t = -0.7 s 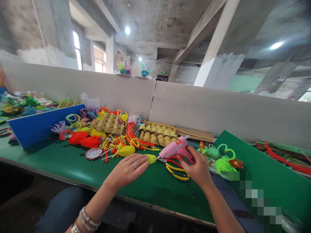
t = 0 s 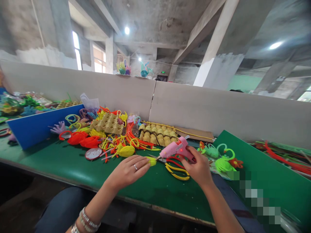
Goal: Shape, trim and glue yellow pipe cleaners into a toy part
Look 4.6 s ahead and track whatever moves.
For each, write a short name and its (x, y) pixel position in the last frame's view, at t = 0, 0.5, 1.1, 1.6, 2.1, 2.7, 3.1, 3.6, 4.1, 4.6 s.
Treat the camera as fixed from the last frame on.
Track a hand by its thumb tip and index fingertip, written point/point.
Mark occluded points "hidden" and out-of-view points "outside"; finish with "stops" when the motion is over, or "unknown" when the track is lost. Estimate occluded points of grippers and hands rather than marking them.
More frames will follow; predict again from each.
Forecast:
pink hot glue gun: (177, 149) (177, 149) (178, 148) (177, 148) (177, 150) (176, 149) (176, 148) (180, 144) (186, 156) (186, 160)
flat yellow pipe-cleaner wing: (151, 161) (152, 162) (151, 162) (150, 161) (150, 161) (152, 163) (152, 162) (151, 160) (138, 153) (127, 151)
rounded yellow pipe-cleaner swan body: (126, 151) (126, 151) (126, 151) (126, 151) (126, 151) (126, 151) (126, 151) (126, 151) (126, 151) (115, 144)
left hand: (145, 169)/(151, 165) (146, 172)/(152, 168) (146, 172)/(153, 169) (147, 172)/(152, 168) (146, 171)/(151, 168) (148, 174)/(153, 170) (147, 173)/(153, 169) (146, 172)/(152, 169) (136, 150)/(129, 145) (126, 146)/(119, 143)
right hand: (181, 155)/(182, 149) (182, 155)/(182, 149) (178, 154)/(182, 148) (181, 155)/(182, 148) (181, 156)/(182, 149) (179, 155)/(182, 148) (176, 156)/(180, 148) (179, 151)/(184, 148) (182, 157)/(186, 159) (170, 154)/(169, 152)

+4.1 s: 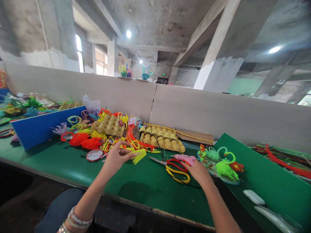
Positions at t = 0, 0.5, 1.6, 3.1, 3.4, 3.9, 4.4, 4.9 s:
flat yellow pipe-cleaner wing: (139, 155) (128, 154) (124, 166) (138, 153) (136, 155) (128, 173) (133, 173) (134, 173)
rounded yellow pipe-cleaner swan body: (128, 152) (117, 147) (135, 166) (135, 166) (135, 166) (138, 168) stops
left hand: (137, 153)/(130, 147) (127, 149)/(120, 145) (126, 159)/(122, 154) (135, 151)/(131, 150) (135, 151)/(130, 150) (130, 166)/(127, 159) (135, 168)/(133, 161) (135, 167)/(134, 161)
right hand: (182, 160)/(186, 162) (170, 157)/(169, 155) (138, 176)/(135, 160) (134, 177)/(134, 161) (136, 176)/(135, 158) (142, 176)/(138, 163) (143, 176)/(137, 164) (142, 184)/(137, 163)

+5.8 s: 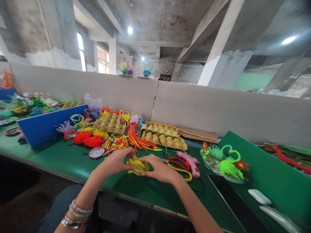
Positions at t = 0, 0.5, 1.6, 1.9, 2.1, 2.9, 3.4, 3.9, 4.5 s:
flat yellow pipe-cleaner wing: (136, 167) (135, 168) (134, 169) (135, 170) (134, 169) (135, 167) (138, 170) (136, 173) (138, 174)
left hand: (136, 169)/(135, 159) (133, 170)/(134, 165) (135, 175)/(135, 168) (135, 175)/(135, 167) (135, 175)/(135, 166) (136, 175)/(135, 159) (133, 157)/(133, 165) (137, 158)/(130, 172) (142, 168)/(136, 173)
right hand: (142, 176)/(138, 162) (142, 179)/(137, 163) (145, 171)/(136, 164) (145, 171)/(136, 164) (145, 172)/(136, 170) (140, 173)/(138, 165) (141, 173)/(137, 163) (142, 173)/(137, 169) (144, 172)/(138, 172)

